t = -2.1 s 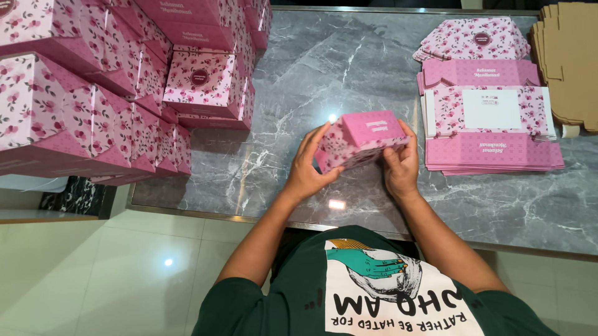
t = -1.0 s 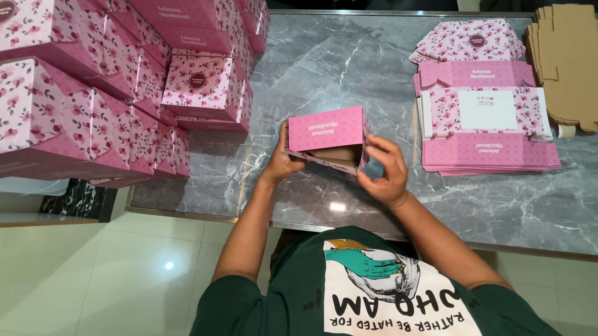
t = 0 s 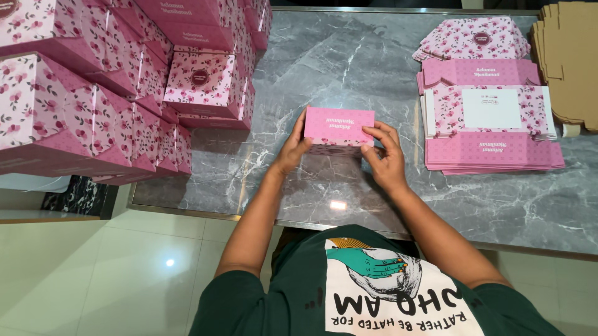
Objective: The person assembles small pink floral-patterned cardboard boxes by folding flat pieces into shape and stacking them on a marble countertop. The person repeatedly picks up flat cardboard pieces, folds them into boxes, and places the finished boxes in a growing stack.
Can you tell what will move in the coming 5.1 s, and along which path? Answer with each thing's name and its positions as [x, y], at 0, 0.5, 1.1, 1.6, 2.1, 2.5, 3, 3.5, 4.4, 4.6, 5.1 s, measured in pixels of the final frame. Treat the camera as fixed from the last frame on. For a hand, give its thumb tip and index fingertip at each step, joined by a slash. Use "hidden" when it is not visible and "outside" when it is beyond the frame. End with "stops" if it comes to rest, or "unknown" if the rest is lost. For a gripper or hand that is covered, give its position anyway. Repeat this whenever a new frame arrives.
pink floral cardboard box: [339, 130] [342, 127] [343, 129] [346, 136] [317, 135] [228, 61] [189, 60] stops
pink floral foldable cardboard box: [489, 101] [489, 101] [489, 101] [489, 101] [489, 101] [489, 101] [489, 101] [489, 101] [491, 100] [486, 94] [443, 69]
left hand: [313, 139]/[307, 107] [317, 136]/[308, 104] [315, 141]/[309, 106] [319, 143]/[316, 111] [283, 114]/[274, 95] [236, 114]/[206, 88] [234, 104]/[191, 84] [322, 129]/[307, 99] [357, 142]/[352, 108] [353, 142]/[346, 109] [353, 154]/[348, 114]
right hand: [364, 147]/[365, 130] [368, 142]/[367, 125] [369, 137]/[369, 125] [363, 144]/[369, 113] [342, 145]/[349, 108] [263, 75]/[278, 52] [243, 71]/[244, 65] [369, 129]/[368, 110] [450, 153]/[452, 149] [479, 122]/[482, 124] [521, 99]/[516, 82]

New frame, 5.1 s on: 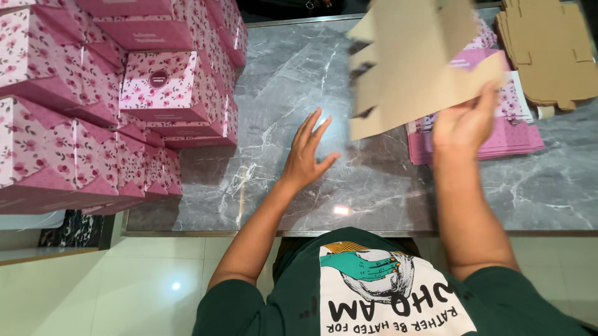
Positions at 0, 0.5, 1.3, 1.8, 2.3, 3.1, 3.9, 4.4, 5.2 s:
pink floral foldable cardboard box: [416, 63] [333, 113] [330, 105] [328, 104] [329, 134] [316, 124] [315, 121] [326, 133] [323, 149]
left hand: [339, 156]/[329, 118] [311, 177]/[317, 164] [316, 156]/[308, 133] [314, 160]/[312, 154] [313, 201]/[317, 179] [281, 158]/[267, 142] [271, 151]/[285, 129] [351, 189]/[340, 153] [260, 138]/[249, 126]
right hand: [496, 85]/[489, 69] [400, 158]/[397, 158] [326, 189]/[328, 154] [377, 164]/[405, 116] [418, 132]/[409, 115] [320, 179]/[322, 148] [319, 184]/[319, 151] [400, 116]/[397, 105] [319, 117]/[325, 87]

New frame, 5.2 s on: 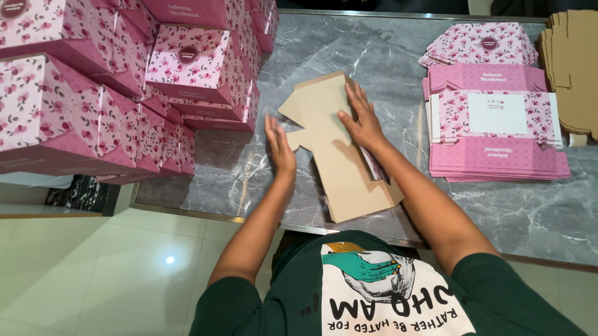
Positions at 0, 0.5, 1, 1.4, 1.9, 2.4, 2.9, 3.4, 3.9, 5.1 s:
pink floral foldable cardboard box: [340, 147] [334, 145] [336, 146] [344, 133] [349, 122] [370, 135] [349, 115] [368, 114] [355, 105] [348, 112]
left hand: [277, 128]/[267, 115] [261, 110]/[258, 101] [339, 114]/[331, 92] [322, 93]/[295, 68] [303, 102]/[272, 83] [327, 152]/[326, 117] [310, 129]/[268, 107] [337, 159]/[328, 124] [299, 134]/[299, 134] [322, 165]/[328, 133]
right hand: [339, 114]/[348, 85] [320, 138]/[324, 106] [338, 124]/[332, 105] [390, 119]/[400, 96] [348, 185]/[348, 157] [335, 178]/[332, 146] [358, 166]/[351, 155] [367, 157]/[355, 148] [376, 139]/[372, 119] [424, 151]/[416, 142]

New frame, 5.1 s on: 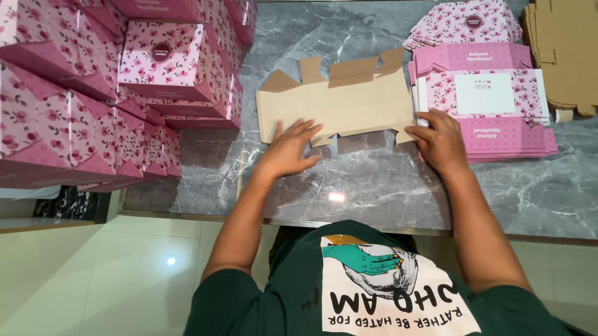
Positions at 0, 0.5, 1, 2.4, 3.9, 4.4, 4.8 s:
pink floral foldable cardboard box: [338, 103] [336, 104] [336, 109] [333, 115] [370, 106] stops
left hand: [315, 158]/[319, 126] [351, 123]/[354, 118] [352, 127]/[359, 110] [350, 119]/[362, 123] [346, 129]/[354, 110] [360, 139]/[367, 89] [356, 127]/[369, 107]
right hand: [417, 137]/[409, 129] [385, 133]/[389, 130] [377, 132]/[379, 128] [382, 143]/[390, 126] [391, 113]/[400, 99] [380, 123]/[389, 116] [377, 124]/[381, 117]

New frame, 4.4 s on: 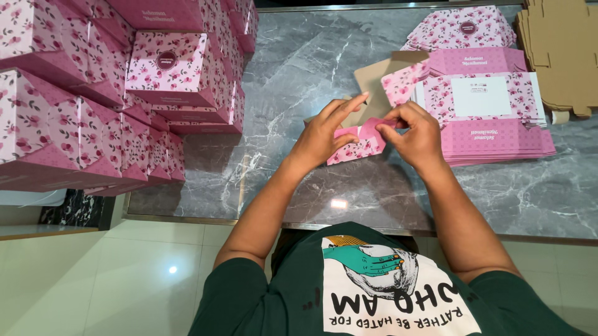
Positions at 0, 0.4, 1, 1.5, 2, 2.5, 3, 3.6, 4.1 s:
pink floral foldable cardboard box: [370, 112] [367, 112] [346, 94] [361, 96] [335, 110] [344, 110] [351, 114] [359, 109] [333, 127]
left hand: [359, 142]/[365, 93] [355, 131]/[368, 111] [358, 135]/[371, 134] [316, 102]/[340, 85] [321, 108]/[336, 99] [341, 126]/[357, 121] [323, 123]/[331, 108] [349, 138]/[358, 122] [306, 156]/[276, 105]
right hand: [379, 126]/[387, 120] [376, 127]/[380, 121] [369, 136]/[368, 114] [358, 147]/[374, 119] [359, 149]/[364, 128] [375, 115]/[370, 112] [371, 120]/[373, 116] [364, 114]/[369, 111] [370, 162]/[359, 153]

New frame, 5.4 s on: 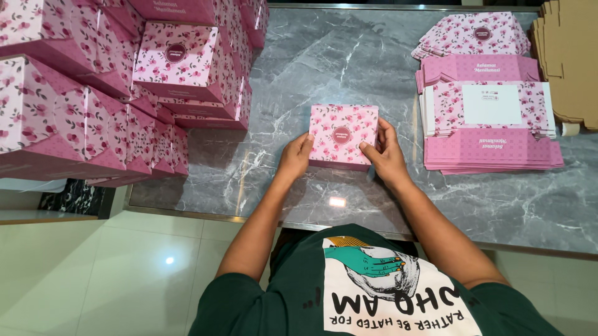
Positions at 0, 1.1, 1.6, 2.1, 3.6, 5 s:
pink floral foldable cardboard box: [343, 136] [332, 134] [339, 129] [341, 129] [299, 126] [168, 30]
left hand: [311, 137]/[315, 133] [312, 157]/[299, 115] [312, 139]/[304, 105] [320, 136]/[309, 106] [284, 148]/[252, 109] [253, 87]/[207, 77]
right hand: [361, 145]/[375, 116] [361, 160]/[373, 144] [366, 147]/[372, 127] [371, 142]/[371, 130] [337, 128]/[342, 96] [352, 103]/[352, 86]

